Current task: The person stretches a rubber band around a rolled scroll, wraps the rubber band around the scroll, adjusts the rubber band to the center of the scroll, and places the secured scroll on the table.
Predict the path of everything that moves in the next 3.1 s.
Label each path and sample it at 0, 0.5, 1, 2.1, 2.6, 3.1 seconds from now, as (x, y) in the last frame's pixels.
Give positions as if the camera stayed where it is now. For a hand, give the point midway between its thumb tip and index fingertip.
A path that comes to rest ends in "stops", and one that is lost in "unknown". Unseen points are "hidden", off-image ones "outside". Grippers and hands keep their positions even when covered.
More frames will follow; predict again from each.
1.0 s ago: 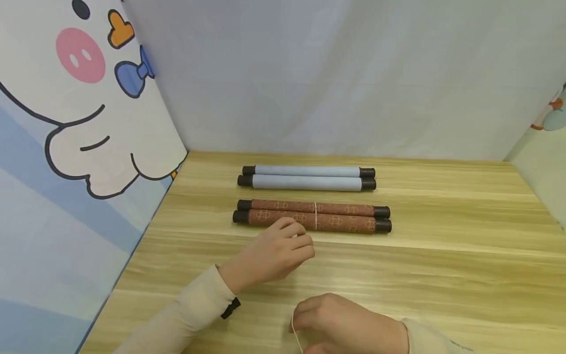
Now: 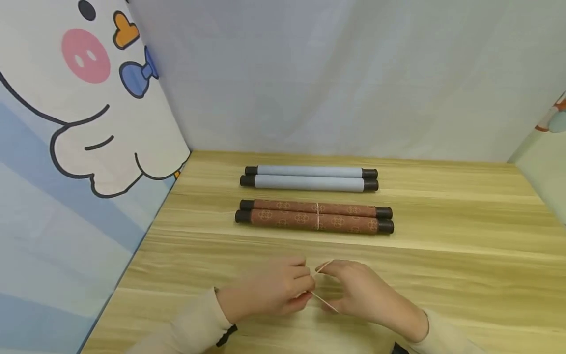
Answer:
white rubber band: (321, 290) (335, 285) (346, 274) (345, 269) (352, 261) (371, 253)
left hand: (312, 289) (291, 246) (276, 239) (279, 241) (291, 190) (291, 180)
right hand: (311, 278) (320, 280) (332, 269) (332, 267) (338, 258) (355, 248)

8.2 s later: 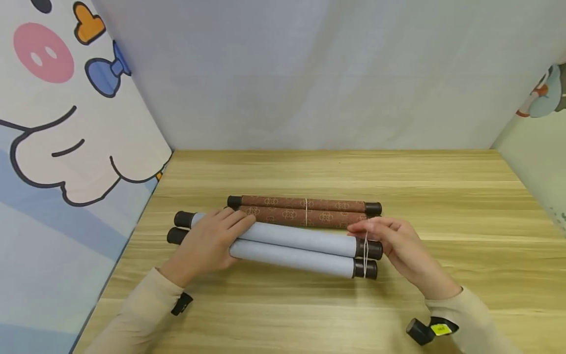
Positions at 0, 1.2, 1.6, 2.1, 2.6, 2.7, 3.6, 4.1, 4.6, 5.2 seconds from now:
light blue rolled scroll: (277, 244) (274, 243) (280, 252) (283, 258) (284, 260) (282, 258) (277, 247) (275, 246) (277, 237) (284, 224)
white rubber band: (366, 254) (357, 258) (364, 257) (353, 260) (351, 270) (352, 268) (349, 253) (347, 249) (348, 232) (349, 213)
left hand: (249, 232) (249, 233) (251, 239) (253, 245) (254, 246) (254, 244) (250, 238) (249, 237) (251, 233) (256, 225)
right hand: (354, 220) (349, 249) (348, 229) (329, 235) (330, 246) (332, 243) (359, 222) (355, 229) (345, 232) (337, 237)

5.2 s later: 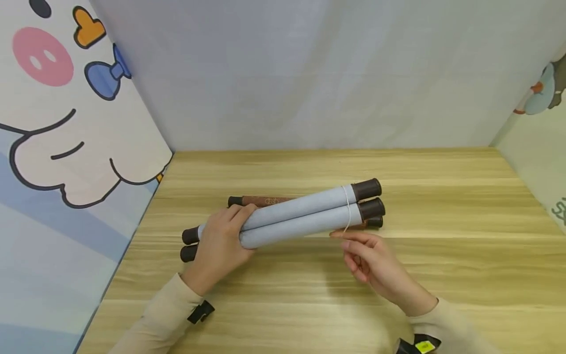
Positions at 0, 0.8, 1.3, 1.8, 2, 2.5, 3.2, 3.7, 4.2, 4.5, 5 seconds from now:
light blue rolled scroll: (283, 221) (271, 239) (274, 240) (285, 245) (278, 241) (285, 244) (303, 246) (297, 246) (322, 249) (320, 252) (303, 251)
white rubber band: (348, 208) (341, 236) (345, 239) (346, 251) (336, 240) (329, 244) (327, 251) (308, 246) (338, 251) (331, 253) (310, 251)
left hand: (254, 223) (247, 233) (250, 234) (260, 236) (254, 234) (261, 237) (276, 238) (267, 238) (259, 239) (260, 241) (244, 243)
right hand: (336, 234) (360, 224) (342, 236) (324, 244) (337, 240) (322, 243) (313, 245) (339, 243) (335, 245) (324, 248) (365, 246)

